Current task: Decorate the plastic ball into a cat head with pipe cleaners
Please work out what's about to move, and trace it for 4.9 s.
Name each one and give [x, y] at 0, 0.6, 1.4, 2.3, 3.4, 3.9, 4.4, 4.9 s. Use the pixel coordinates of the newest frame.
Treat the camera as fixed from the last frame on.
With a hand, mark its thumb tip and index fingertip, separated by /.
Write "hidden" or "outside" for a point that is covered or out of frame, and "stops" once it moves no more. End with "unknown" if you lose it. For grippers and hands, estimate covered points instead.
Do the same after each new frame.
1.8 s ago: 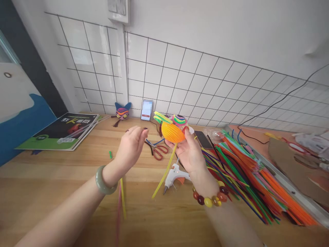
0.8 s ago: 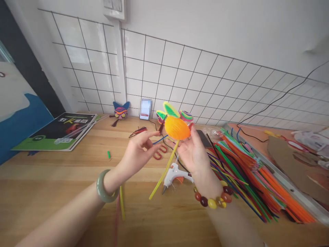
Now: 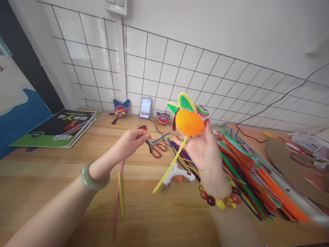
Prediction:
pipe-cleaner cat head ball: [189, 120] [197, 118] [168, 132] [163, 148] [145, 179] [151, 152] [158, 146] [159, 149]
long yellow pipe cleaner: [171, 165] [176, 162] [160, 190] [181, 182] [144, 189] [166, 127] [159, 119] [154, 122]
left hand: [152, 135]/[149, 143] [108, 129]/[109, 134] [165, 150]/[167, 150] [134, 119]/[135, 113] [140, 191]/[164, 156] [154, 160]/[157, 131] [163, 152]/[164, 137] [162, 149]/[170, 141]
right hand: [210, 119]/[196, 114] [220, 117]/[205, 113] [187, 126]/[174, 126] [171, 162]/[175, 136] [147, 197]/[142, 167] [161, 162]/[155, 138] [156, 161]/[158, 133] [159, 163]/[158, 135]

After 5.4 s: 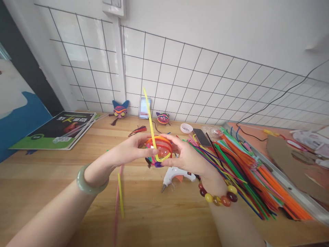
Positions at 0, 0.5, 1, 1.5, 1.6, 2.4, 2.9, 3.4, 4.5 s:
pipe-cleaner cat head ball: [159, 150] [158, 152] [157, 153] [156, 154] [156, 154] [156, 162] [161, 152] [162, 138] [156, 140]
long yellow pipe cleaner: [151, 123] [152, 129] [151, 126] [151, 128] [150, 130] [161, 134] [172, 134] [181, 129] [181, 131]
left hand: [161, 152]/[168, 142] [161, 154]/[168, 142] [160, 157]/[165, 146] [157, 152]/[162, 145] [156, 153]/[163, 146] [158, 167]/[162, 138] [158, 148]/[152, 120] [166, 148]/[153, 122] [162, 142]/[156, 124]
right hand: [159, 165]/[157, 135] [157, 167]/[156, 138] [156, 170]/[154, 139] [163, 165]/[158, 136] [165, 162]/[160, 135] [158, 158]/[154, 138] [161, 144]/[157, 138] [169, 132]/[166, 126] [162, 137]/[162, 126]

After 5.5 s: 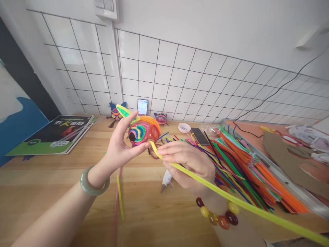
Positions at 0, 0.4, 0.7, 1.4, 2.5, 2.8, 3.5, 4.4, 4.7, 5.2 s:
pipe-cleaner cat head ball: [144, 131] [144, 133] [152, 144] [151, 142] [138, 135] [143, 136] [148, 138] [152, 141] stops
long yellow pipe cleaner: [221, 192] [208, 188] [187, 197] hidden [110, 77] [142, 75] [169, 74] [194, 78] [211, 80] [210, 80]
white hot glue gun: [168, 176] [168, 176] [168, 176] [168, 176] [171, 170] [194, 144] [182, 139] stops
left hand: [149, 144]/[138, 112] [148, 145]/[144, 115] [155, 154]/[161, 125] [152, 152]/[157, 124] [132, 129]/[139, 123] [136, 129]/[144, 126] [144, 129]/[147, 121] [151, 131]/[142, 123] stops
right hand: [166, 161]/[161, 163] [173, 146]/[168, 142] [163, 155]/[164, 159] [153, 153]/[151, 143] [175, 168]/[182, 178] [193, 150]/[189, 157] [183, 149]/[187, 163] unknown

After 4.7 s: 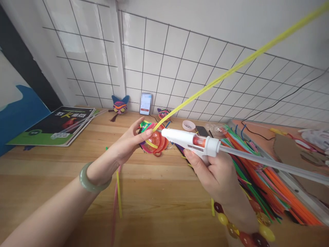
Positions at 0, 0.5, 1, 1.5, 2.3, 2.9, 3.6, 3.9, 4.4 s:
pipe-cleaner cat head ball: [155, 139] [155, 139] [154, 138] [154, 138] [148, 132] [139, 128] [158, 152] stops
long yellow pipe cleaner: [229, 72] [227, 72] [223, 72] [222, 74] [200, 70] [180, 84] [229, 166] [238, 162] [238, 161]
white hot glue gun: [192, 142] [191, 142] [191, 142] [191, 142] [200, 129] [164, 171] [166, 171] stops
left hand: [154, 129]/[144, 118] [154, 129]/[145, 118] [155, 129]/[145, 118] [155, 129]/[145, 118] [147, 124]/[141, 114] [141, 120]/[133, 110] [164, 148]/[154, 128] stops
right hand: [186, 152]/[182, 146] [186, 152]/[183, 150] [185, 153]/[183, 146] [186, 153]/[182, 145] [199, 135]/[193, 149] [166, 168]/[174, 171] [170, 148]/[169, 151] stops

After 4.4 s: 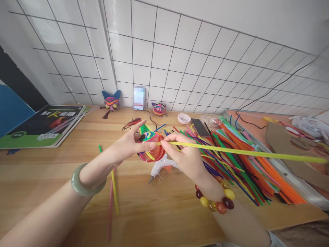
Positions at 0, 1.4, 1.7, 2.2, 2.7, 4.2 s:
long yellow pipe cleaner: [231, 151] [190, 137] [192, 137] [187, 137] [193, 138] [196, 138]
left hand: [159, 142]/[148, 121] [156, 141]/[147, 119] [155, 138]/[147, 119] [151, 133]/[144, 119] [155, 140]/[146, 120] [155, 143]/[147, 122]
right hand: [163, 141]/[164, 146] [159, 139]/[159, 132] [158, 138]/[156, 132] [160, 136]/[157, 132] [157, 138]/[155, 132] [156, 142]/[154, 133]

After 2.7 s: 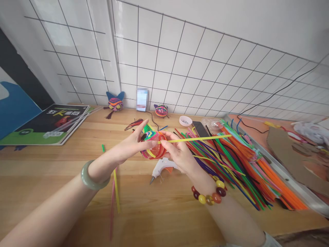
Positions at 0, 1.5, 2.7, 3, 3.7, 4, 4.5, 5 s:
long yellow pipe cleaner: [194, 139] [198, 140] [192, 139] [192, 139] [182, 137] stops
left hand: [158, 140]/[149, 121] [157, 144]/[149, 123] [157, 144]/[149, 124] [157, 144]/[149, 124] [145, 125]/[152, 123] [142, 120]/[152, 125] [143, 123]/[150, 121] unknown
right hand: [160, 139]/[157, 133] [158, 143]/[157, 134] [157, 143]/[156, 135] [157, 143]/[156, 135] [160, 141]/[158, 134] [163, 139]/[159, 134] [165, 139]/[161, 133] [167, 139]/[161, 130]

